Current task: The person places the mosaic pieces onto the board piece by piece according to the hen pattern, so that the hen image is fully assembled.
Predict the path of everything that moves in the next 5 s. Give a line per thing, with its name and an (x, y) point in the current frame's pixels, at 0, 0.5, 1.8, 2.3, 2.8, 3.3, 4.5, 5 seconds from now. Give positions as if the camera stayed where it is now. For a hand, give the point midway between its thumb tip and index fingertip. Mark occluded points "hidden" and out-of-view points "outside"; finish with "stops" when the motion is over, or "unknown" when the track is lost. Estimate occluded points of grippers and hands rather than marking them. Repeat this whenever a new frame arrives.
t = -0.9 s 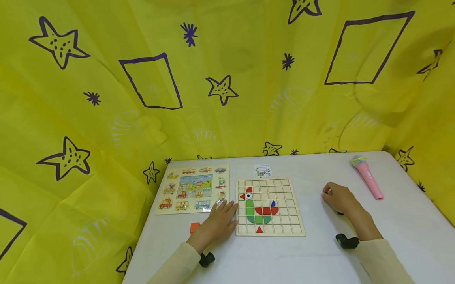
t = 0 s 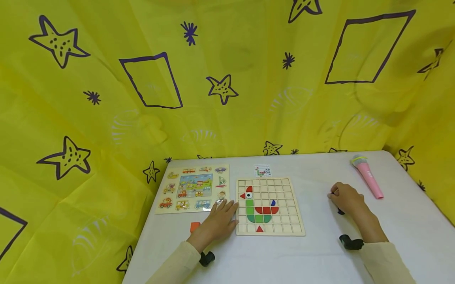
blue semicircle mosaic piece: (332, 193) (327, 193) (288, 194) (282, 193) stops
right hand: (336, 194) (331, 194) (291, 197) (284, 197) (284, 195) (288, 193) (347, 201) (338, 199)

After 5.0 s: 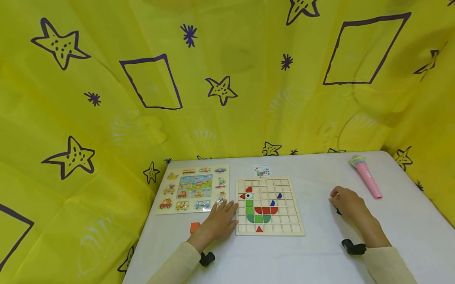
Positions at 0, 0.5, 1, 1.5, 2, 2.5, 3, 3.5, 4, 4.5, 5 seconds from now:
blue semicircle mosaic piece: hidden (330, 200) (330, 199) (326, 200) (305, 200) (285, 201) (283, 201) stops
right hand: (336, 199) (336, 197) (334, 201) (330, 202) (309, 203) (288, 204) (285, 205) (284, 203) (285, 202) (314, 204) (343, 210)

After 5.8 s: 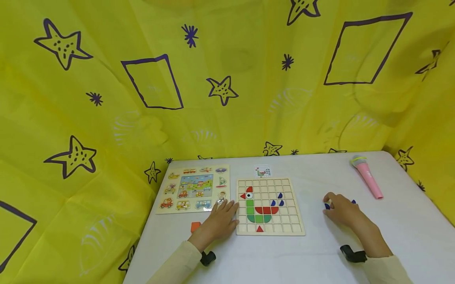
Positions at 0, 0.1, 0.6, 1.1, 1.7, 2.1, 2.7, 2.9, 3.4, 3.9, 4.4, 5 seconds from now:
blue semicircle mosaic piece: (327, 206) (327, 206) (326, 206) (312, 208) (289, 209) (285, 209) stops
blue semicircle mosaic piece: (340, 214) (340, 214) (340, 214) (340, 214) (340, 214) (340, 214) (340, 214) (340, 214) (340, 214) (340, 215) (330, 209) (327, 208)
right hand: (330, 207) (330, 207) (329, 208) (315, 211) (291, 213) (286, 213) (287, 211) (287, 211) (315, 209) (344, 217) (335, 212) (333, 212)

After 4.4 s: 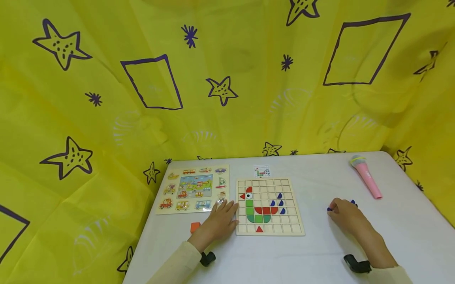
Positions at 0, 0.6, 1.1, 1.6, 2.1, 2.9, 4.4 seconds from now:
blue semicircle mosaic piece: (330, 209) (327, 209) (311, 204) (291, 193) (287, 193) stops
blue semicircle mosaic piece: (347, 207) (347, 207) (347, 207) (347, 207) (347, 207) (347, 207) (331, 201)
right hand: (335, 212) (332, 212) (317, 208) (296, 198) (291, 198) (297, 199) (334, 201)

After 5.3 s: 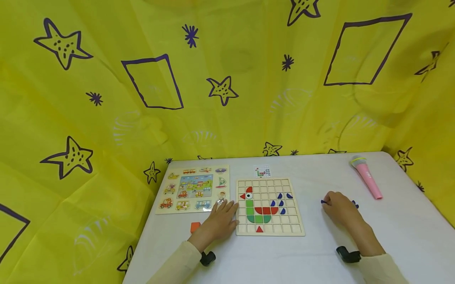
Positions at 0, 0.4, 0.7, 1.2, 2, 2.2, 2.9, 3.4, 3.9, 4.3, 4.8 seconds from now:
blue semicircle mosaic piece: (323, 202) (305, 201) (292, 200) stops
blue semicircle mosaic piece: (353, 202) (353, 202) (353, 202) (353, 202) (353, 202) (353, 202) (350, 200) (331, 200) (327, 203) (311, 206) (291, 209)
right hand: (329, 205) (309, 205) (296, 204) (294, 206) (311, 204) (330, 201) (354, 203) (339, 201) (331, 206) (315, 210) (295, 213)

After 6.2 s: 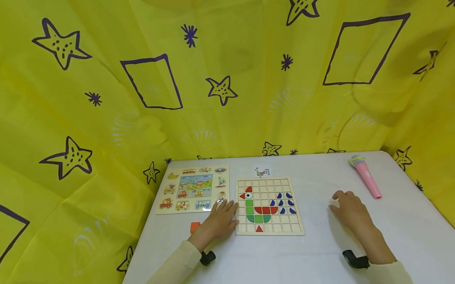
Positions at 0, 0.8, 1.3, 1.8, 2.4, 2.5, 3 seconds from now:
blue semicircle mosaic piece: hidden (339, 207) (339, 205) (314, 211) (293, 218) (293, 218) hidden
right hand: (337, 204) (350, 209) (344, 209) (320, 214) (297, 222) (298, 222) unknown

